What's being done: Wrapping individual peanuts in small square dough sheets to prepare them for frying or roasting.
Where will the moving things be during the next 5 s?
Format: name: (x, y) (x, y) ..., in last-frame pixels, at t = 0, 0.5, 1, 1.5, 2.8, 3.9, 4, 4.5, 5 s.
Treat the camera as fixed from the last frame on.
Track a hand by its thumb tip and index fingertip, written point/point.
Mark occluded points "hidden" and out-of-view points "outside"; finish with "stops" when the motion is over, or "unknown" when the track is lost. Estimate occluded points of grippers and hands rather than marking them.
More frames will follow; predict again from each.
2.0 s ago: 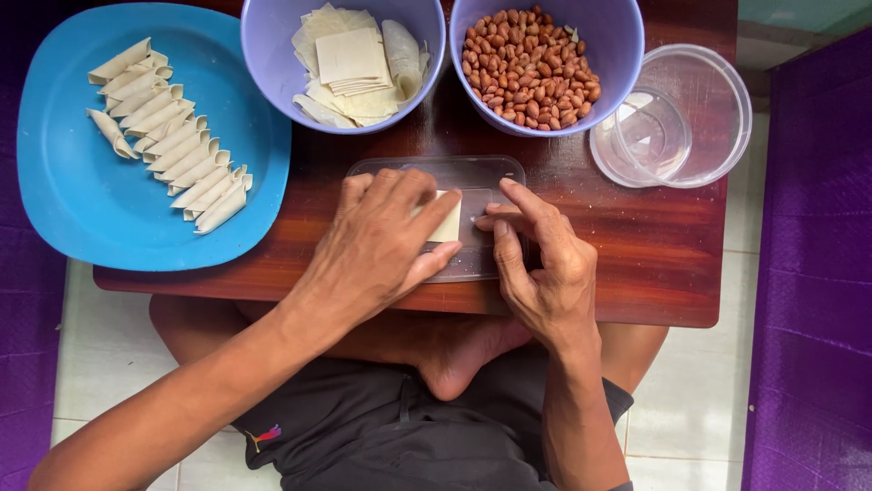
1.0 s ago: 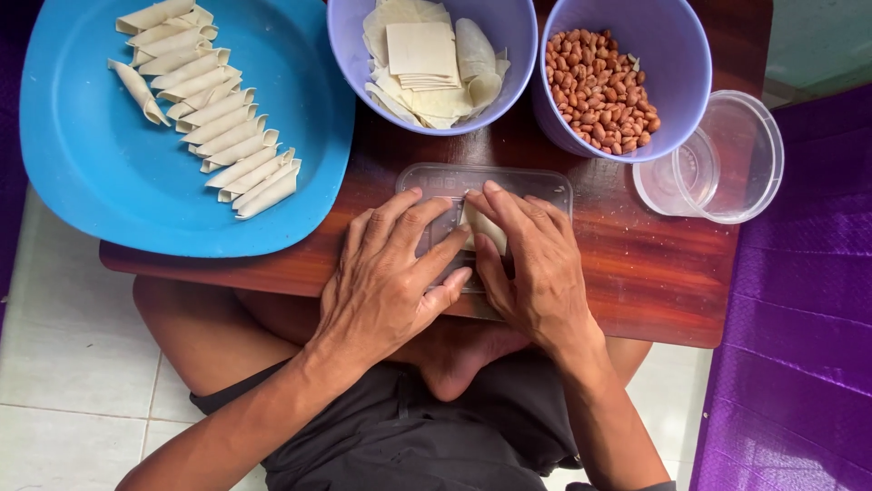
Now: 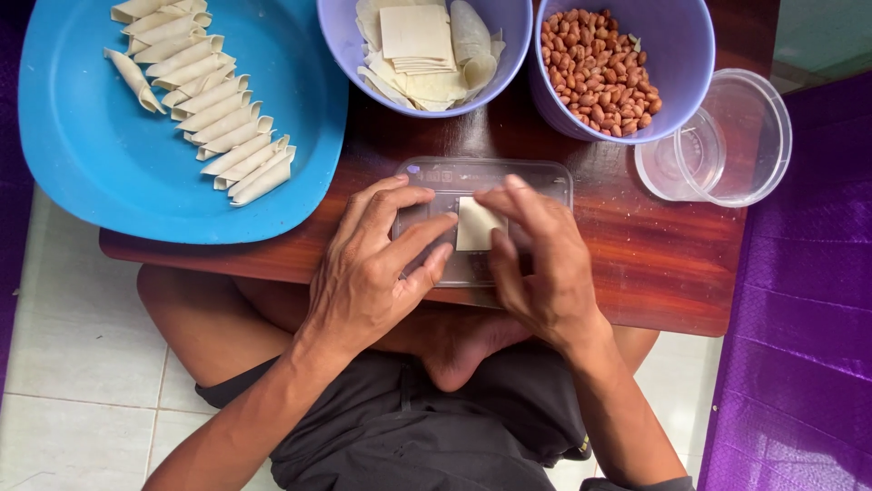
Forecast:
small square dough sheet: (478, 224) (478, 224) (481, 222) (481, 223) (505, 235) (504, 232) (506, 234) (506, 240) (494, 217)
left hand: (442, 247)/(451, 218) (452, 265)/(461, 240) (449, 265)/(458, 241) (474, 258)/(475, 223) (517, 217)/(502, 240) (514, 219)/(498, 238) (513, 218)/(501, 241) (504, 210)/(491, 254) (482, 198)/(464, 254)
right hand: (495, 233)/(511, 181) (521, 263)/(547, 214) (508, 247)/(536, 195) (544, 247)/(599, 197) (561, 207)/(632, 151) (594, 210)/(635, 164) (574, 222)/(641, 162) (550, 220)/(602, 162) (515, 241)/(577, 173)

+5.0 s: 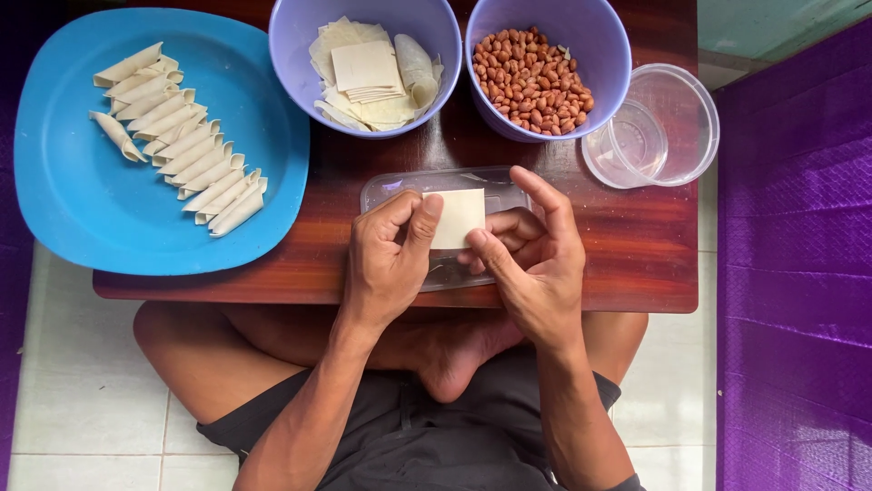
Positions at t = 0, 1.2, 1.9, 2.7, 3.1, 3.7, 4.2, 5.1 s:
small square dough sheet: (455, 218) (438, 217) (441, 215) (452, 238) (458, 280) (463, 286) (477, 261) (508, 207)
left hand: (433, 196)/(427, 250) (425, 244)/(425, 239) (437, 250)/(445, 203) (437, 250)/(437, 222) (439, 258)/(438, 233) (441, 260)/(439, 238) (473, 287)/(482, 220) (445, 284)/(438, 184)
right hand: (474, 235)/(519, 168) (462, 239)/(449, 184) (452, 243)/(463, 172) (494, 243)/(517, 197) (510, 252)/(533, 213) (533, 253)/(553, 213) (521, 240)/(535, 204) (538, 231)/(545, 202)

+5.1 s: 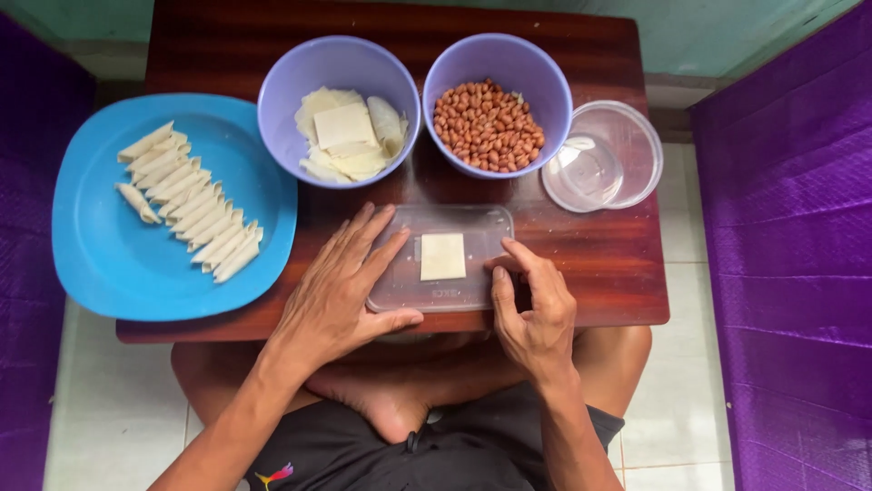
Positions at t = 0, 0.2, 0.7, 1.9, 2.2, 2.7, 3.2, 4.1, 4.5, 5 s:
left hand: (422, 321)/(407, 232) (426, 280)/(423, 226) (449, 114)/(466, 112) (454, 123)/(466, 119) (462, 123)/(477, 105) (410, 290)/(421, 251) (429, 283)/(422, 266) (427, 284)/(427, 265) (436, 278)/(430, 274) (431, 281)/(433, 268)
right hand: (498, 267)/(500, 241) (493, 250)/(508, 256) (497, 135)/(484, 122) (485, 160)/(465, 106) (491, 113)/(480, 78) (470, 276)/(472, 238) (440, 280)/(442, 239) (447, 280)/(448, 240) (449, 282)/(449, 238) (451, 274)/(452, 232)

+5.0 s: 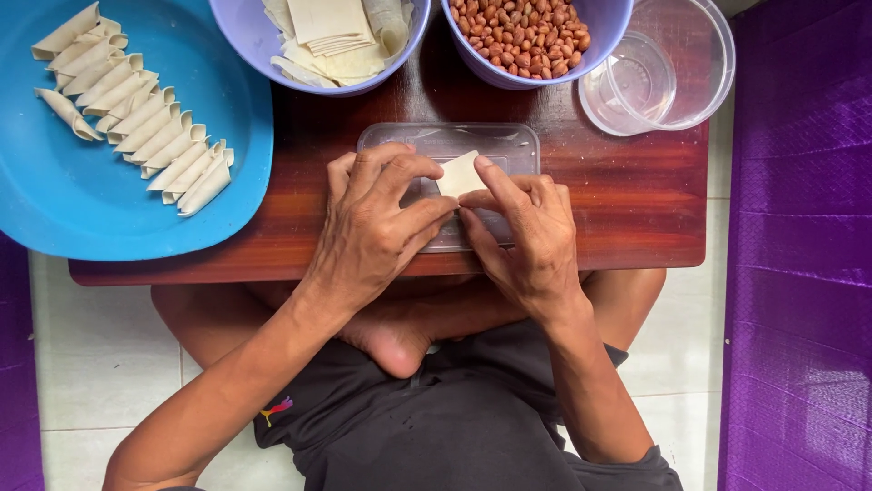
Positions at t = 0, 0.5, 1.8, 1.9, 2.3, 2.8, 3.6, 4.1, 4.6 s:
left hand: (446, 218)/(451, 203) (459, 210)/(452, 205) (460, 210)/(456, 203) (463, 209)/(455, 202) (458, 214)/(458, 199) (465, 207)/(456, 197) (460, 213)/(454, 201) (461, 211)/(456, 196) (462, 206)/(454, 196)
right hand: (470, 211)/(480, 159) (482, 212)/(501, 165) (477, 212)/(484, 166) (477, 212)/(478, 169) (476, 206)/(476, 157) (480, 206)/(478, 156) (479, 207)/(475, 159) (480, 204)/(480, 156) (477, 200)/(487, 146)

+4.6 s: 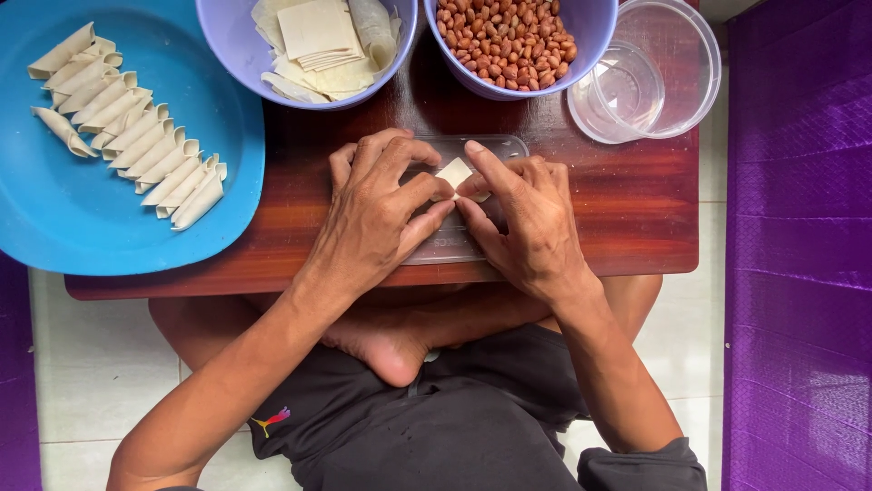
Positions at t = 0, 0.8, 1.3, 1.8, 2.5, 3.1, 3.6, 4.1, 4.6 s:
small square dough sheet: (454, 176) (452, 179) (454, 180) (456, 180) (454, 173) (463, 176) (454, 173) (462, 187) (476, 195)
left hand: (450, 207)/(442, 197) (446, 202)/(448, 179) (448, 203)/(446, 189) (445, 199)/(444, 184) (440, 196)/(444, 180) (440, 195)/(444, 177) (444, 209)/(448, 200) (473, 206)/(491, 200) (484, 188)/(493, 209)
right hand: (464, 201)/(470, 147) (463, 193)/(468, 142) (462, 200)/(467, 146) (463, 196)/(464, 143) (464, 188)/(468, 129) (459, 183)/(465, 127) (463, 173)/(480, 113) (471, 195)/(518, 160) (524, 211)/(573, 166)

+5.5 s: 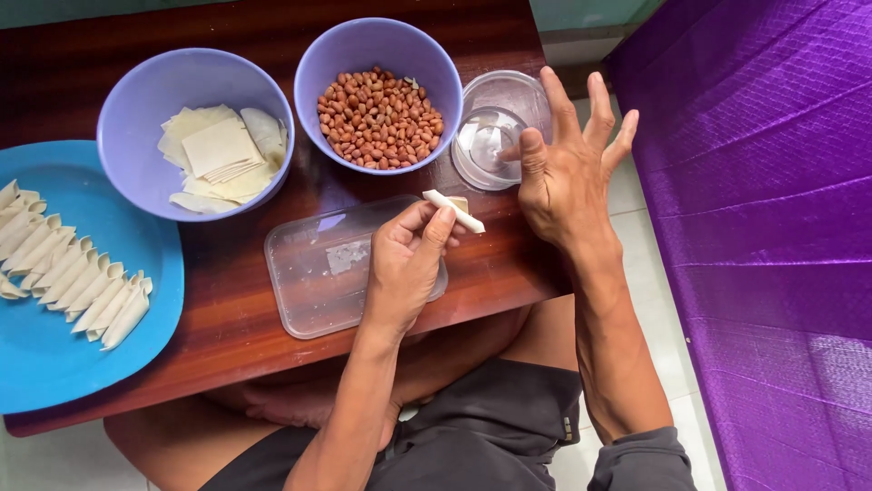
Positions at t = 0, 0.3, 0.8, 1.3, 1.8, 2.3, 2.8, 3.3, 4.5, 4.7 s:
small square dough sheet: (454, 211) (454, 210) (450, 222) (447, 225) (428, 223) (423, 239) (385, 256) (372, 249) (391, 238) (399, 232)
left hand: (449, 217)/(465, 217) (447, 215)/(465, 223) (445, 228)/(462, 236) (441, 230)/(455, 239) (431, 222)/(441, 242) (434, 240)/(429, 241) (397, 269)/(387, 243) (378, 260)/(370, 243) (381, 245)/(397, 246) (383, 243)/(398, 241)
right hand: (522, 136)/(504, 157) (569, 137)/(505, 149) (507, 241)/(455, 212) (518, 234)/(467, 206) (464, 244)/(463, 185) (429, 254)/(460, 207) (393, 266)/(420, 196) (434, 245)/(432, 198) (411, 241)/(409, 161) (432, 215)/(440, 152)

